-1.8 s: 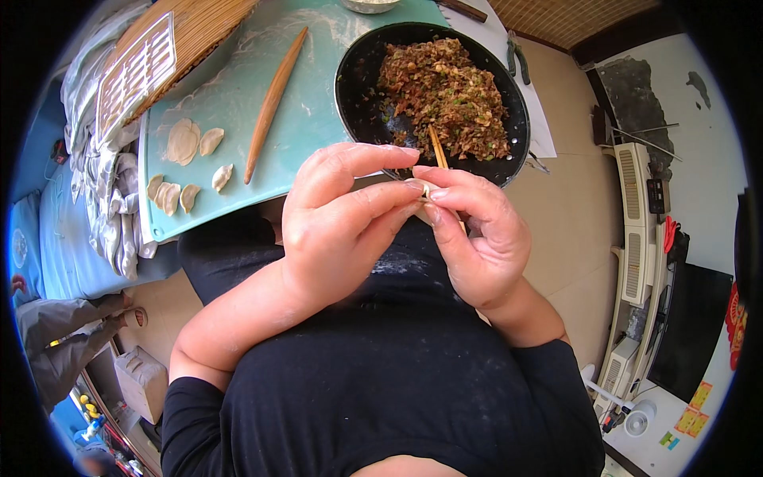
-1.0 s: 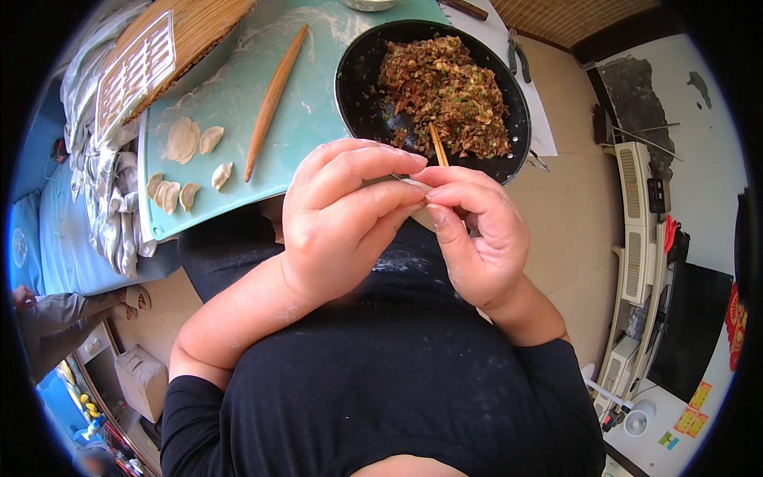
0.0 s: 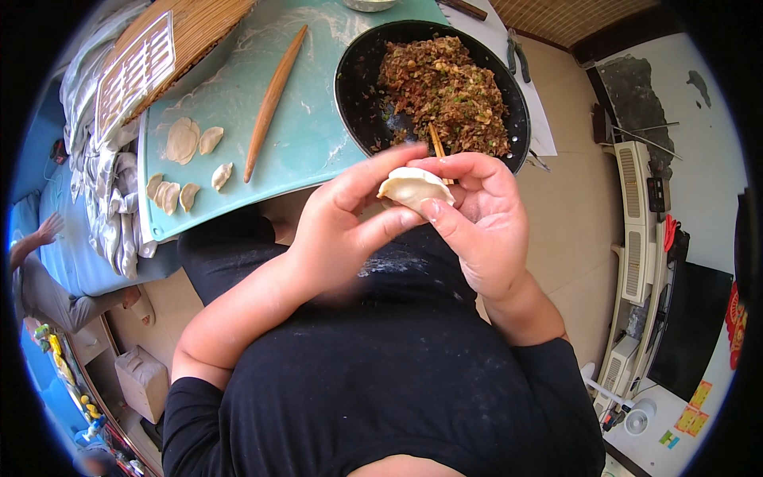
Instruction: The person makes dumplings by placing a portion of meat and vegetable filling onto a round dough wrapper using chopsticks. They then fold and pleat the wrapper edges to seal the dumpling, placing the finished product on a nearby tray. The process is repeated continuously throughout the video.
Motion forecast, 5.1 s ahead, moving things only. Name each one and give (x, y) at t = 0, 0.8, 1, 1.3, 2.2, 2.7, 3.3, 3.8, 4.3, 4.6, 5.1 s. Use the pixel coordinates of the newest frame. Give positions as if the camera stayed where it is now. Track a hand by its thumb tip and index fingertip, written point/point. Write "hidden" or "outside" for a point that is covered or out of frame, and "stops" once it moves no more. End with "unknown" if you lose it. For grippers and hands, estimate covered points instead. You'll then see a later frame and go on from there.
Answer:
folded dumpling: (415, 190) (412, 217) (407, 206) (396, 179) (399, 179) (396, 177) (383, 186) (284, 160) (151, 152) stops
left hand: (417, 214)/(410, 143) (409, 211)/(426, 187) (398, 197)/(416, 179) (381, 177)/(398, 156) (384, 176)/(403, 164) (384, 176)/(399, 153) (389, 196)/(390, 159) (305, 171)/(296, 138) (158, 151)/(150, 146) (170, 140)/(164, 135) (185, 141)/(181, 139)
right hand: (428, 207)/(438, 160) (424, 192)/(419, 173) (469, 119)/(458, 112) (458, 120)/(466, 129) (412, 162)/(424, 176) (410, 173)/(429, 189) (409, 181)/(427, 192) (444, 165)/(451, 186) (485, 153)/(483, 151) (500, 152)/(499, 146) (485, 208)/(458, 173)

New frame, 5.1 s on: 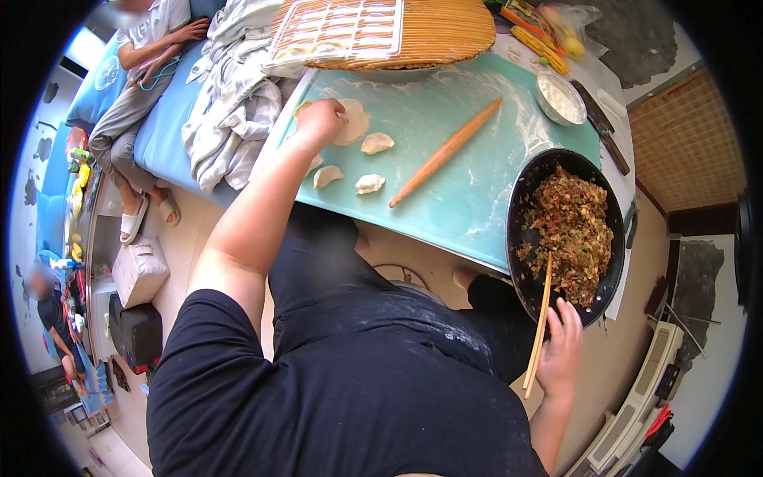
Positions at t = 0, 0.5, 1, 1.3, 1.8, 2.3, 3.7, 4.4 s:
dumpling wrapper: (351, 122) (372, 124) (466, 230) (476, 256) (477, 264) (476, 270) (481, 274) (527, 263)
pair of wooden chopsticks: (540, 326) (593, 305) (596, 308) (592, 301) (596, 302) (596, 302) (581, 304) (551, 356)
left hand: (343, 119)/(338, 114) (342, 115)/(357, 105) (440, 219)/(457, 207) (454, 244)/(469, 236) (465, 252)/(479, 243) (467, 252)/(481, 252) (475, 253)/(485, 257) (510, 219)/(537, 245)
right hand: (551, 341)/(553, 307) (587, 293)/(591, 288) (591, 284)/(589, 278) (582, 279)/(577, 275) (587, 277)/(579, 273) (589, 282)/(579, 276) (601, 296)/(584, 292) (535, 365)/(541, 347)

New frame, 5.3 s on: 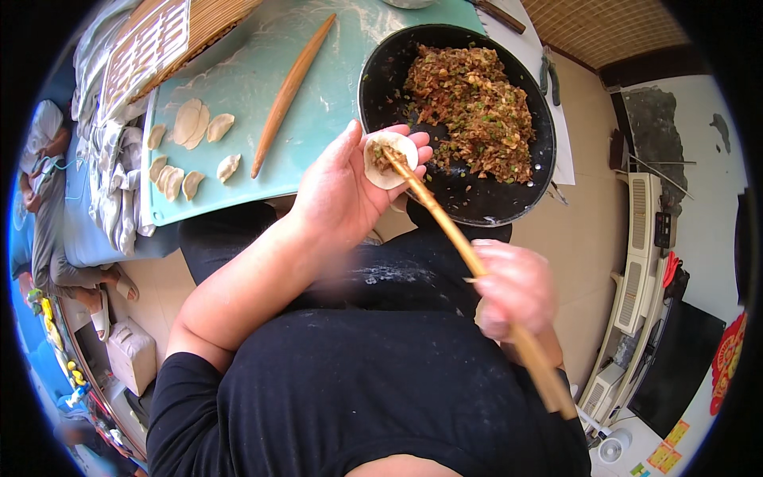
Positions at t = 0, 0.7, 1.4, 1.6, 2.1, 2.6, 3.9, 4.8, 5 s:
dumpling wrapper: (390, 160) (352, 201) (377, 204) (361, 203) (368, 181) (371, 183) (383, 221) (368, 196) (363, 190)
pair of wooden chopsticks: (479, 272) (529, 215) (482, 282) (473, 280) (461, 302) (505, 277) (499, 181) (486, 180) (487, 187)
left hand: (353, 119)/(407, 126) (349, 178)/(369, 176) (351, 170)/(391, 177) (330, 167)/(378, 171) (327, 138)/(390, 143) (330, 136)/(399, 146) (351, 156)/(419, 194) (324, 144)/(394, 160) (318, 141)/(389, 153)
right hand: (491, 313)/(488, 278) (525, 198)/(508, 193) (471, 280)/(469, 266) (483, 300)/(478, 277) (467, 347)/(470, 312) (572, 341)/(549, 299) (570, 137)/(536, 150) (555, 160)/(525, 164) (560, 168)/(530, 171)

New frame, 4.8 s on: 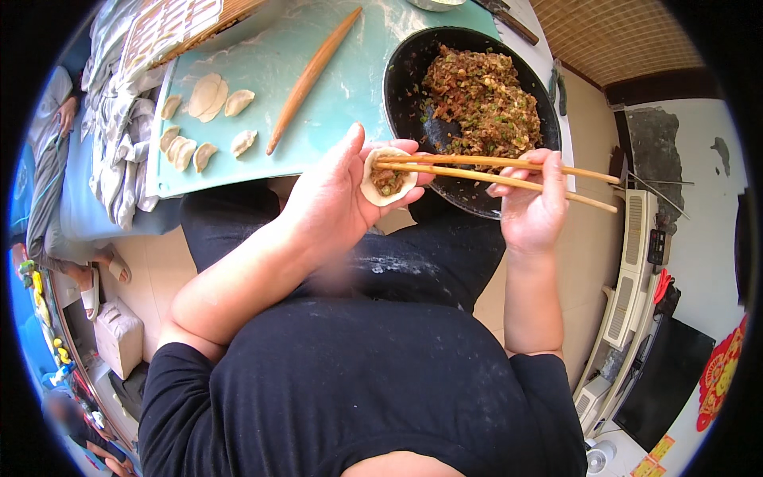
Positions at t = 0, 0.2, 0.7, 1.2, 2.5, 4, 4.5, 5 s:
dumpling wrapper: (389, 176) (385, 171) (384, 171) (373, 162) (421, 199) (415, 222) (409, 225) (432, 205)
pair of wooden chopsticks: (498, 172) (499, 178) (506, 179) (524, 175) (474, 208) stops
left hand: (352, 122)/(416, 145) (346, 119)/(412, 138) (345, 120)/(411, 138) (339, 117)/(393, 127) (404, 162)/(445, 172) (427, 247)/(440, 164) (416, 245)/(441, 157) (431, 226)/(444, 159)
right hand: (562, 159)/(535, 160) (566, 166)/(540, 166) (576, 170)/(549, 166) (586, 182)/(560, 174) (439, 239)/(431, 225) (435, 235)/(449, 206) (438, 230)/(444, 218) (454, 228)/(470, 206)

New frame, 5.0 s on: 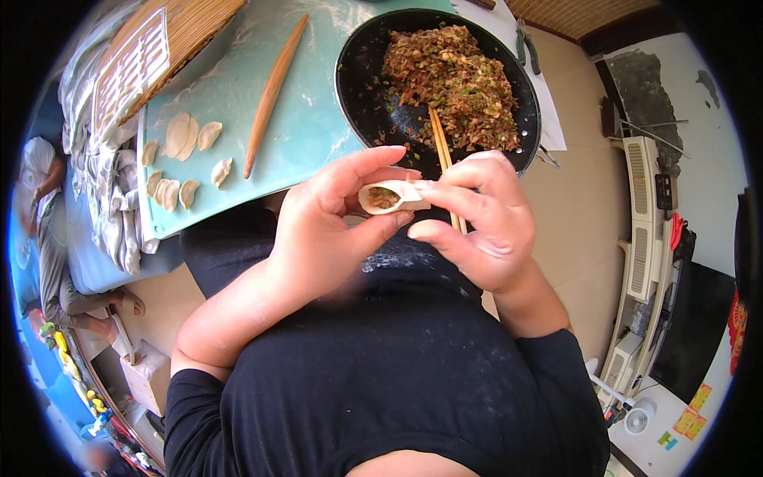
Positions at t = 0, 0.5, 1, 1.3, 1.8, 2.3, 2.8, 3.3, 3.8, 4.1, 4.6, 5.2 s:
dumpling wrapper: (393, 197) (400, 172) (397, 174) (390, 175) (389, 176) (388, 180) (386, 191) (389, 193) (397, 196) (392, 202) (401, 195) (412, 204)
left hand: (401, 218)/(398, 147) (406, 194)/(404, 151) (399, 198)/(401, 151) (398, 197)/(400, 154) (396, 194)/(399, 150) (397, 200)/(397, 156) (398, 210)/(398, 167) (401, 215)/(400, 170) (405, 213)/(402, 162) (406, 218)/(402, 165) (413, 216)/(415, 171) (415, 226)/(424, 183)
right hand: (420, 216)/(428, 191) (467, 140)/(472, 135) (427, 191)/(431, 176) (419, 186)/(435, 181) (416, 189)/(418, 169) (417, 189)/(427, 166) (413, 195)/(413, 172) (415, 200)/(412, 170) (415, 209)/(415, 175) (417, 210)/(412, 187) (425, 200)/(424, 177) (426, 193)/(428, 186)

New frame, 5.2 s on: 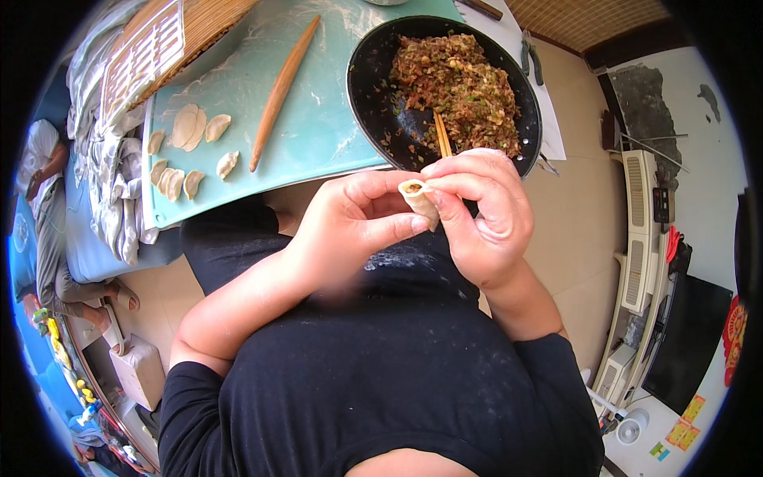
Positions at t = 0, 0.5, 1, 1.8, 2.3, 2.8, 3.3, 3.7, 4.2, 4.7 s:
dumpling wrapper: (418, 200) (416, 205) (418, 211) (413, 211) (408, 208) (409, 195) (399, 195) (398, 202) (382, 186) (194, 127)
left hand: (421, 221)/(430, 181) (414, 217)/(423, 186) (417, 221)/(430, 197) (407, 207)/(422, 199) (407, 199)/(422, 190) (402, 197)/(413, 172) (402, 206)/(407, 171) (399, 223)/(402, 179) (385, 205)/(387, 166) (198, 125)/(189, 117)
right hand: (432, 190)/(435, 183) (423, 196)/(417, 183) (422, 190)/(416, 171) (435, 172)/(439, 173) (421, 184)/(438, 198) (430, 189)/(441, 200) (423, 202)/(434, 207) (421, 214)/(437, 213) (430, 209)/(447, 212) (486, 189)/(486, 193)

